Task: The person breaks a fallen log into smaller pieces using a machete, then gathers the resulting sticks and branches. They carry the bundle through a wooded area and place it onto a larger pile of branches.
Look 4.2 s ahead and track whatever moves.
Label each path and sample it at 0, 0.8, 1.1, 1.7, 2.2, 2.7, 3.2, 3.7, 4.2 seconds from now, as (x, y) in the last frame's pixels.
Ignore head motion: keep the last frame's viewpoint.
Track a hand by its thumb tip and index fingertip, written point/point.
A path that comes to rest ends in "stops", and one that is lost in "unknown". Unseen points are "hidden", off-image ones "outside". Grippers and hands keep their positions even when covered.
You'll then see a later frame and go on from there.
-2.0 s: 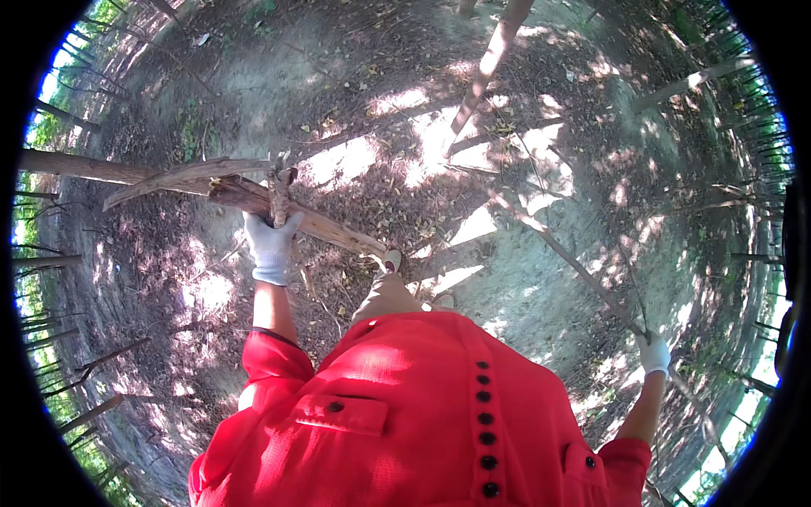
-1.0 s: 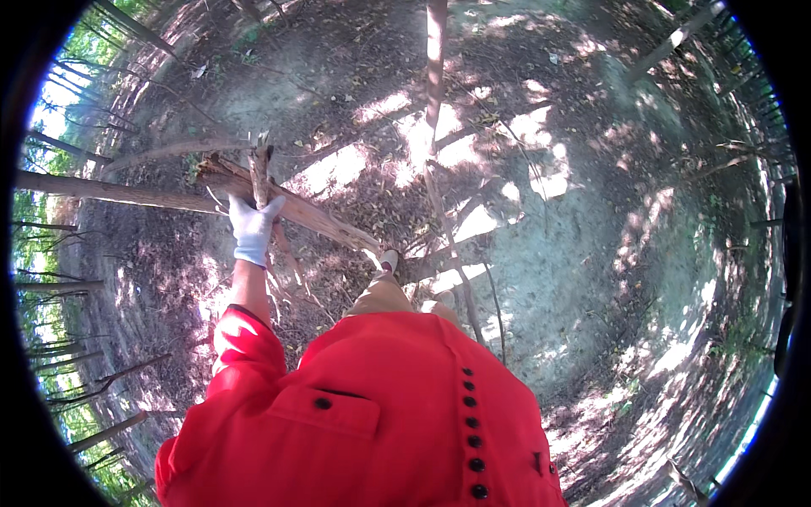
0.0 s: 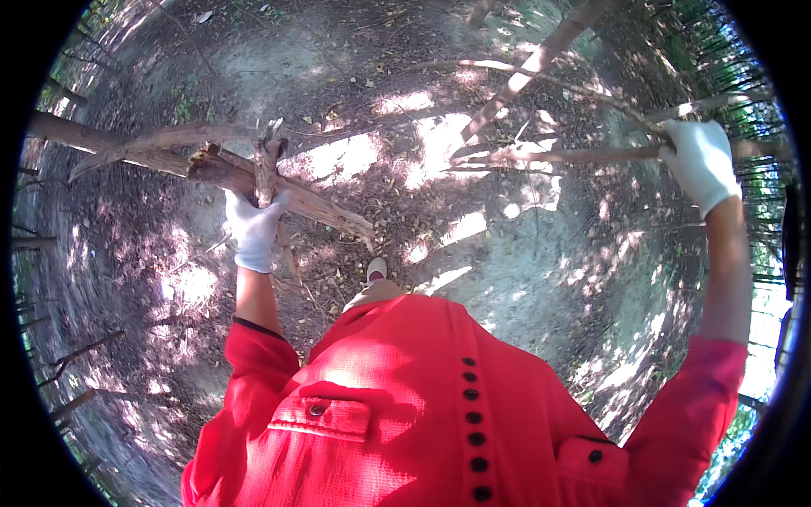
bundle of split wood and sticks: (260, 181) (283, 178) (286, 193) (288, 220) (244, 190) (250, 180) (260, 158) (245, 113) (232, 108)
long branch: (608, 155) (642, 254) (642, 254) (644, 126) (531, 24) (431, 23) (395, 36) (381, 37) (376, 35)
thin curved stick: (558, 82) (567, 161) (602, 145) (590, 76) outside hidden hidden hidden hidden
left hand: (285, 192)/(253, 170) (297, 190)/(265, 163) (298, 195)/(267, 173) (308, 221)/(274, 209) (266, 192)/(234, 183) (270, 191)/(234, 186) (275, 152)/(237, 155) (259, 113)/(220, 107) (247, 107)/(211, 111)
right hand: (671, 150)/(676, 148) (632, 297)/(637, 293) (631, 274)/(655, 261) (617, 141)/(624, 127) (522, 17)/(531, 14) outside outside outside outside

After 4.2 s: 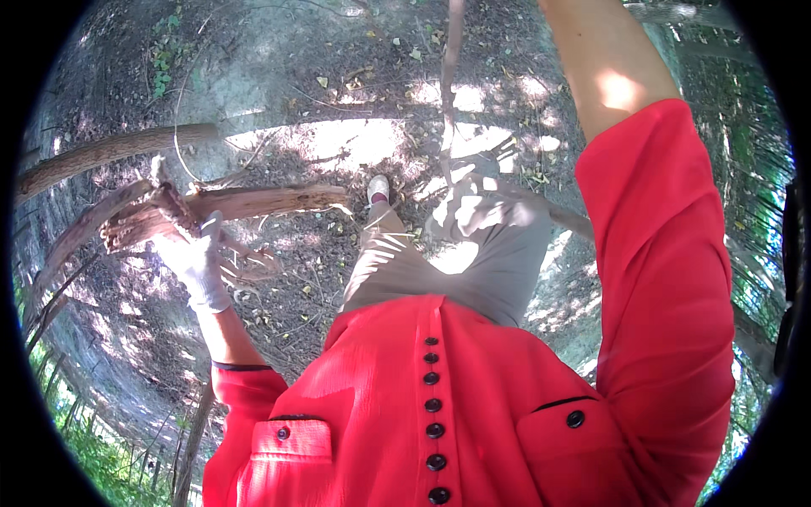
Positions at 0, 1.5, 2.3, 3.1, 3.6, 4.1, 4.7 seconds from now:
bundle of split wood and sticks: (190, 210) (212, 198) (201, 335) (185, 346) (209, 339) (246, 359) (227, 349)
long branch: (450, 63) (467, 59) (521, 197) (535, 431) (448, 426) (401, 399) (493, 455)
thin curved stick: hidden hidden hidden (613, 435) (515, 453) (440, 428) (526, 465)
left hand: (212, 217)/(161, 213) (236, 211)/(179, 179) (219, 328)/(183, 313) (199, 351)/(166, 332) (221, 348)/(183, 321) (260, 361)/(236, 351) (240, 352)/(219, 343)
right hand: outside outside (653, 177)/(671, 150) (528, 454)/(535, 454) (452, 444)/(452, 439) (404, 422)/(401, 419) (476, 459)/(482, 459)

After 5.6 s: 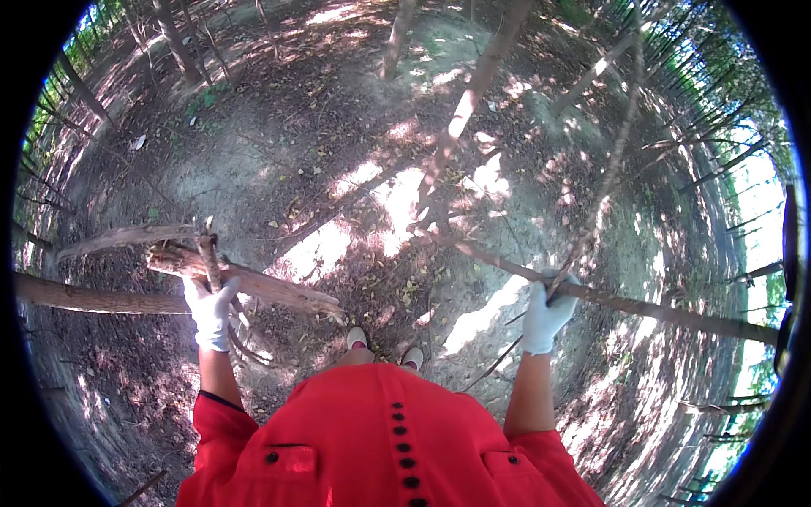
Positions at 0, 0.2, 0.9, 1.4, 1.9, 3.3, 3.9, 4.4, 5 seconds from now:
bundle of split wood and sticks: (222, 273) (234, 269) (179, 301) (174, 296) (159, 283) (161, 286) (194, 244) (201, 302) (191, 330)
long branch: (589, 294) (575, 300) (310, 130) (222, 161) (227, 175) (243, 230) (243, 230) (243, 230) (277, 238)
thin curved stick: (606, 190) (523, 199) (227, 153) (192, 173) (184, 182) (204, 146) (257, 217) (294, 259) (328, 229)
left hand: (231, 282)/(209, 265) (246, 278)/(226, 262) (197, 304)/(163, 286) (193, 295)/(162, 292) (179, 282)/(157, 273) (182, 286)/(152, 278) (199, 249)/(175, 240) (137, 288)/(131, 287) (117, 300)/(109, 305)
right hand: (540, 280)/(551, 272) (507, 286)/(513, 280) (300, 169)/(304, 164) (239, 163)/(233, 153) (213, 167)/(210, 160) (241, 146)/(237, 144) (367, 184)/(364, 184) (376, 240)/(376, 242) (378, 234)/(381, 230)

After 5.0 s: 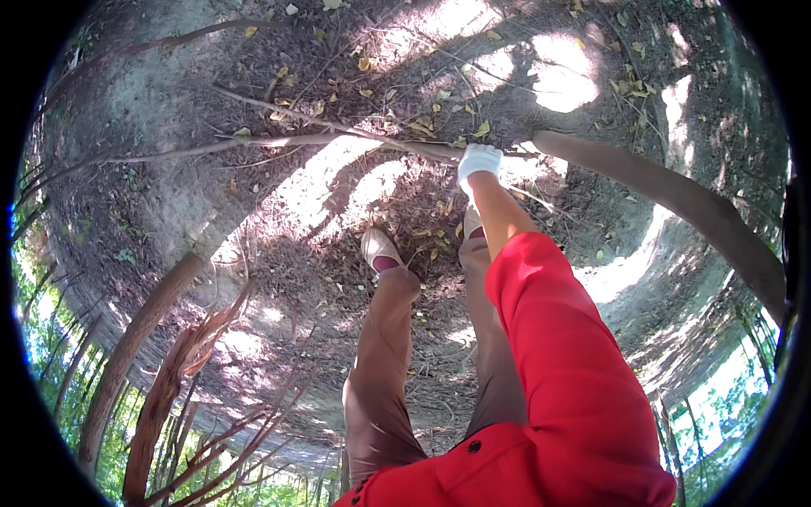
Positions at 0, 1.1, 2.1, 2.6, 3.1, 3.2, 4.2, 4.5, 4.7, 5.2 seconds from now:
bundle of split wood and sticks: (177, 387) (201, 341) (200, 343) (199, 340) (196, 339) (197, 340) (217, 323) (211, 328) (193, 348) (192, 390)
long branch: (266, 142) (313, 146) (300, 223) (320, 191) (306, 256) (307, 261) (301, 209) (294, 198) (263, 177) (270, 159)
thin curved stick: (361, 133) (381, 117) (375, 116) (376, 117) (373, 122) (375, 124) (373, 145) (364, 140) (337, 128) (234, 165)
left hand: (123, 473)/(117, 465) (121, 433)/(121, 427) (107, 420)/(112, 412) (103, 410)/(107, 399) (99, 397)/(103, 386) (98, 394)/(101, 382) (102, 372)/(106, 357) (113, 368)/(114, 353) (122, 384)/(116, 370) (136, 442)/(143, 441)
right hand: (469, 163)/(476, 151) (483, 161)/(484, 155) (489, 197)/(492, 190) (474, 181)/(479, 179) (489, 202)/(486, 194) (487, 202)/(483, 193) (486, 194)/(491, 190) (485, 183)/(488, 184) (483, 178)/(478, 176) (342, 172)/(340, 163)

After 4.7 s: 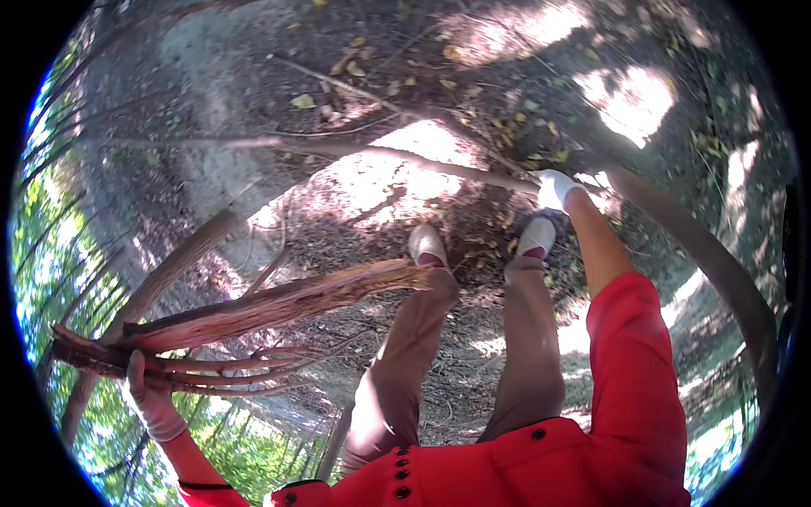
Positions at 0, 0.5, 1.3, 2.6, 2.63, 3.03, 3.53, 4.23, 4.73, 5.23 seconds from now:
bundle of split wood and sticks: (215, 327) (207, 365) (192, 429) (213, 477) (211, 473) (188, 443) (156, 459) outside (150, 473) (130, 473)
long branch: (317, 147) (311, 130) (179, 276) hidden hidden outside outside (544, 483) (566, 486) (607, 490)
thin curved stick: (405, 112) (287, 131) (247, 200) hidden hidden hidden (684, 496) (592, 487) (581, 496) outside
left hand: (134, 358)/(129, 340) (140, 411)/(147, 410) (187, 450)/(168, 434) (205, 477)/(192, 468) (205, 475)/(190, 464) (170, 441)/(155, 428) (143, 463)/(119, 442) outside (136, 480)/(109, 458) unknown
right hand: (547, 197)/(542, 194) (404, 160)/(404, 150) (407, 246)/(409, 234) unknown

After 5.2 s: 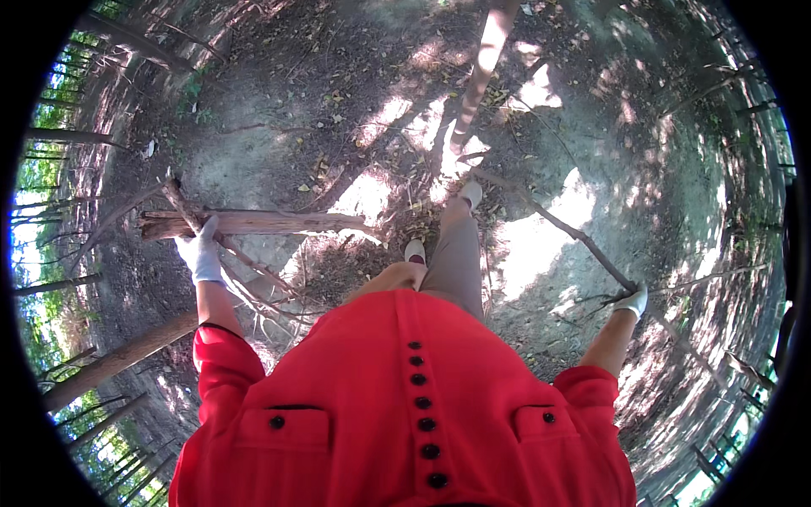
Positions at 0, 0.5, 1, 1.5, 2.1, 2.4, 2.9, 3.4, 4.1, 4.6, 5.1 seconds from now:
bundle of split wood and sticks: (226, 226) (234, 217) (245, 196) (252, 201) (253, 170) (249, 186) (256, 189) (248, 189) (221, 187) (209, 195) (218, 182)
long branch: (621, 281) (619, 293) (614, 294) (577, 325) (598, 312) (617, 296) (608, 309) (626, 281) (638, 232) (628, 188) (637, 162)
thin curved stick: (659, 289) (666, 279) (656, 294) (577, 347) (637, 320) (659, 292) (656, 305) (666, 272) (666, 100) (656, 57) (651, 46)
left hand: (212, 219)/(195, 216) (227, 206)/(205, 204) (232, 187)/(209, 182) (243, 188)/(220, 182) (243, 157)/(217, 148) (246, 177)/(224, 170) (249, 180)/(225, 175) (242, 179)/(217, 172) (214, 182)/(198, 175) (202, 189)/(189, 187) (213, 175)/(193, 171)
right hand: (643, 281)/(633, 284) (635, 289)/(628, 290) (631, 292)/(626, 295) (596, 333)/(589, 333) (615, 311)/(610, 314) (633, 294)/(627, 300) (621, 305)/(616, 308) (643, 277)/(636, 282) (596, 209)/(608, 204) (591, 167)/(600, 166) (614, 133)/(620, 143)

